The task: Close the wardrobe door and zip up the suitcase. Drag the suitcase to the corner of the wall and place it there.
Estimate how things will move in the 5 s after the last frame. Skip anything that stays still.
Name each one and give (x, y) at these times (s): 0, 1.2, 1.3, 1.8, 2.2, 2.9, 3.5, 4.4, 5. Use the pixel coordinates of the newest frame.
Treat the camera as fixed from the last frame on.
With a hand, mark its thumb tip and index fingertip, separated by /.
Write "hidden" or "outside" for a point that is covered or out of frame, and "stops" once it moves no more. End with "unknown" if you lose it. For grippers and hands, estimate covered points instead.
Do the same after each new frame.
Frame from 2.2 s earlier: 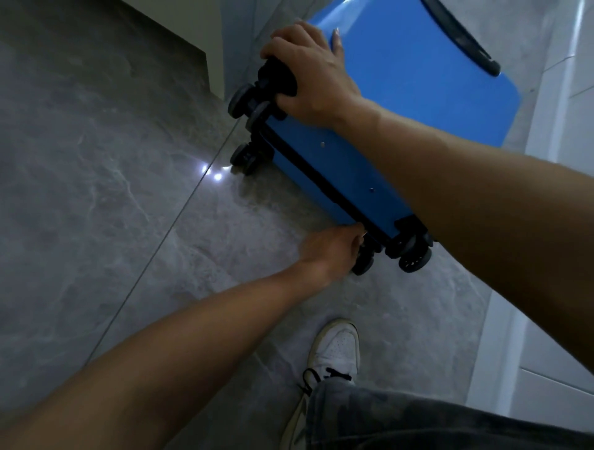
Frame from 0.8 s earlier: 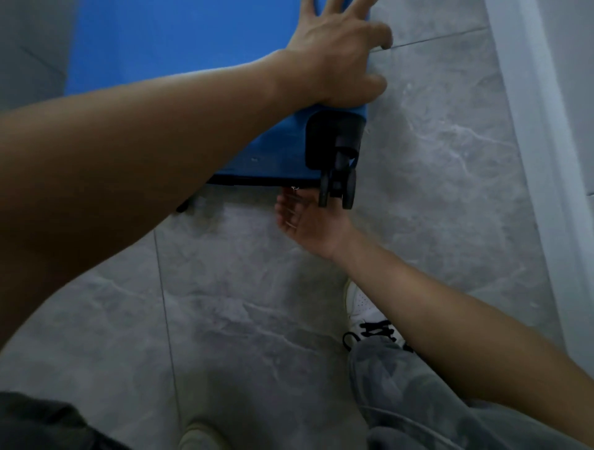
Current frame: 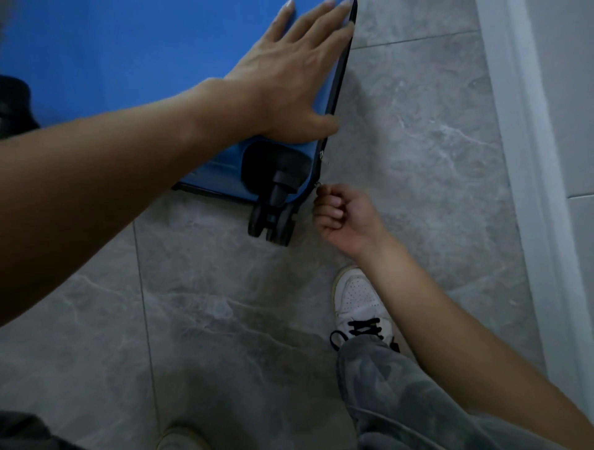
blue hard-shell suitcase: (181, 65) (208, 80) (206, 81) (148, 56) outside hidden hidden hidden hidden
left hand: (334, 119)/(345, 20) (234, 85)/(187, 30) (232, 87)/(186, 35) (214, 150)/(148, 85) (134, 264)/(71, 182) unknown
right hand: (324, 192)/(329, 194) outside outside outside unknown

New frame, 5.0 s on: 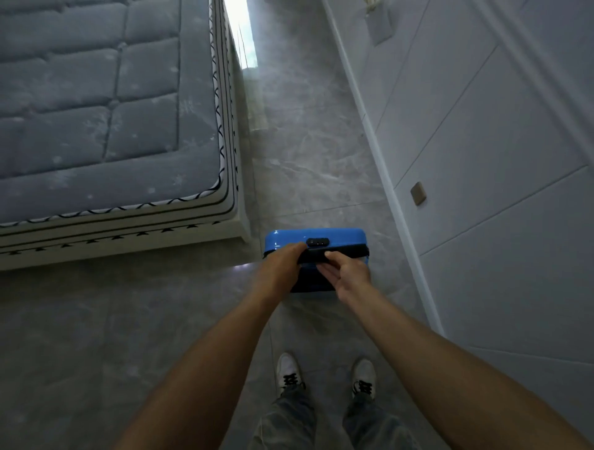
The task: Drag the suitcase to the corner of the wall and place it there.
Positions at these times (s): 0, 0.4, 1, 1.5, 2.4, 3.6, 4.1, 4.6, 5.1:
blue hard-shell suitcase: (316, 260) (320, 267) (316, 256) (314, 235) (348, 135) (309, 35) outside outside outside
left hand: (299, 261)/(306, 254) (300, 258)/(306, 251) (304, 249)/(310, 240) (305, 224)/(311, 216) (335, 124)/(337, 119) (292, 21)/(295, 16) outside outside outside
right hand: (325, 255)/(329, 251) (328, 252)/(331, 251) (352, 251)/(345, 244) (354, 224)/(343, 213) (380, 113)/(364, 108) (332, 24)/(322, 13) outside outside outside

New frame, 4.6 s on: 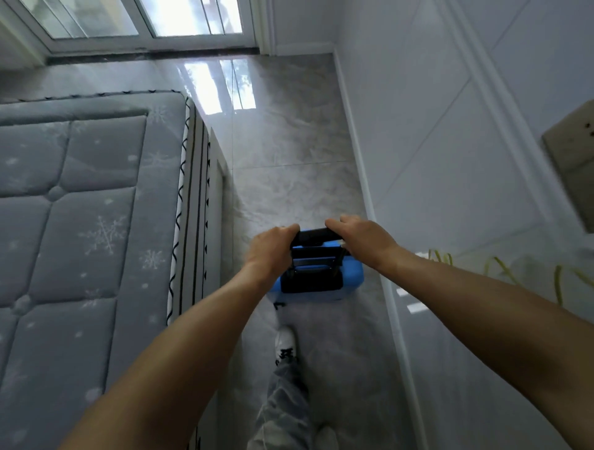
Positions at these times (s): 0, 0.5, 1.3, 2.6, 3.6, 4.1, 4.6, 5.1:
blue hard-shell suitcase: (315, 269) (302, 174) (301, 60) outside outside outside stops
left hand: (284, 246)/(291, 240) (277, 154)/(285, 148) (278, 43)/(283, 38) outside outside outside outside outside
right hand: (348, 240)/(333, 228) (336, 159)/(323, 143) (325, 41)/(314, 33) outside outside outside outside outside

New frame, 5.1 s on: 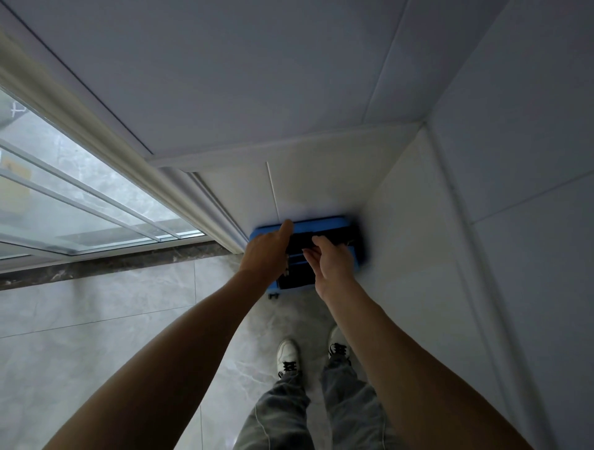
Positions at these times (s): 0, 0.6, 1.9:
left hand: (284, 250)/(288, 228) (285, 264)/(287, 247) (283, 279)/(264, 263)
right hand: (313, 238)/(316, 236) (308, 249)/(316, 243) (304, 276)/(305, 277)

